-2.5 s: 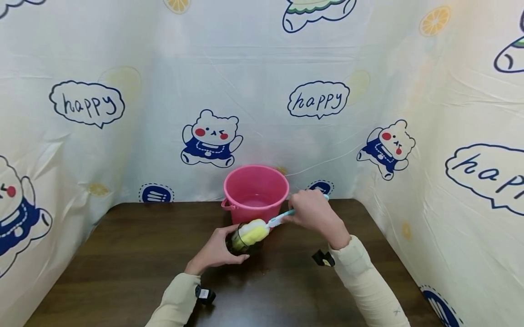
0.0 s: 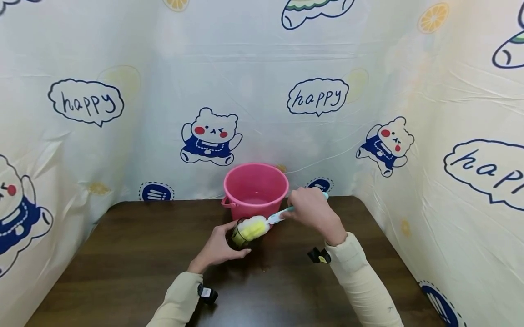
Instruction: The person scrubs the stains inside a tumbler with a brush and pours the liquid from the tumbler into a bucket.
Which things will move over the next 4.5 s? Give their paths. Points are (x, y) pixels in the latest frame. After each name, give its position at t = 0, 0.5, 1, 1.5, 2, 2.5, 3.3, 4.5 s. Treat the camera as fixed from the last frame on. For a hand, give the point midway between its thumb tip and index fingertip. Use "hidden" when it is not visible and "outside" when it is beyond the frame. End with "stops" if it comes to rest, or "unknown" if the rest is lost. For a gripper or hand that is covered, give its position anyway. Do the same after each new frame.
left hand: (241, 238) (240, 240) (236, 241) (231, 241) (234, 246) (235, 247) (231, 242) (235, 242)
right hand: (281, 219) (277, 219) (274, 223) (271, 222) (268, 216) (267, 220) (272, 217) (270, 213)

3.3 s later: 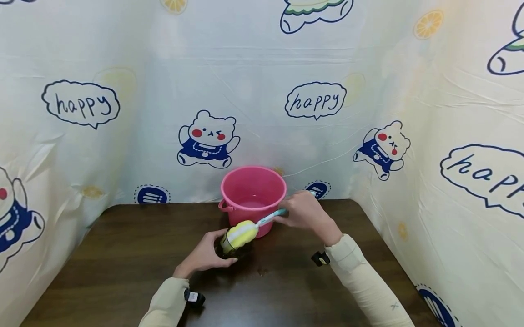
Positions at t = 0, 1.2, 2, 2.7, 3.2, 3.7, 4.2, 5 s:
dark translucent glass tumbler: (228, 245) (230, 244) (234, 246) (236, 247) (239, 247) (238, 249) (237, 249) (233, 249)
sponge brush with light blue handle: (267, 219) (268, 219) (275, 227) (276, 232) (279, 233) (279, 236) (279, 236) (276, 229)
left hand: (229, 246) (232, 246) (236, 249) (238, 251) (240, 251) (241, 253) (239, 252) (236, 249)
right hand: (270, 220) (268, 217) (277, 227) (277, 230) (280, 231) (282, 236) (282, 236) (278, 232)

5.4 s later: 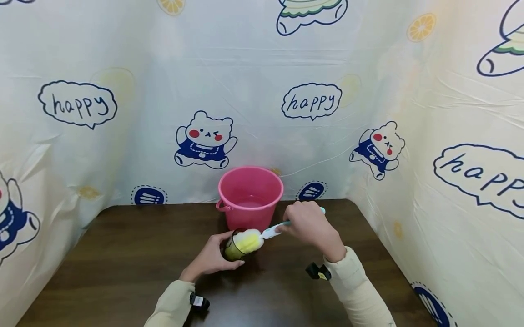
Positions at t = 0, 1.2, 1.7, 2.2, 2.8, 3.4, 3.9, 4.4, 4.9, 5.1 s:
dark translucent glass tumbler: (233, 247) (234, 244) (225, 245) (221, 244) (221, 244) (224, 245) stops
sponge brush with light blue handle: (273, 232) (271, 224) (263, 222) (261, 228) (261, 222) (264, 222) (265, 222) (266, 229) (268, 230) (267, 226)
left hand: (236, 248) (235, 245) (227, 246) (222, 246) (221, 245) (224, 246) (227, 248) (229, 250) (228, 245) (229, 245)
right hand: (276, 233) (275, 227) (262, 222) (263, 227) (263, 223) (268, 224) (268, 222) (271, 229) stops

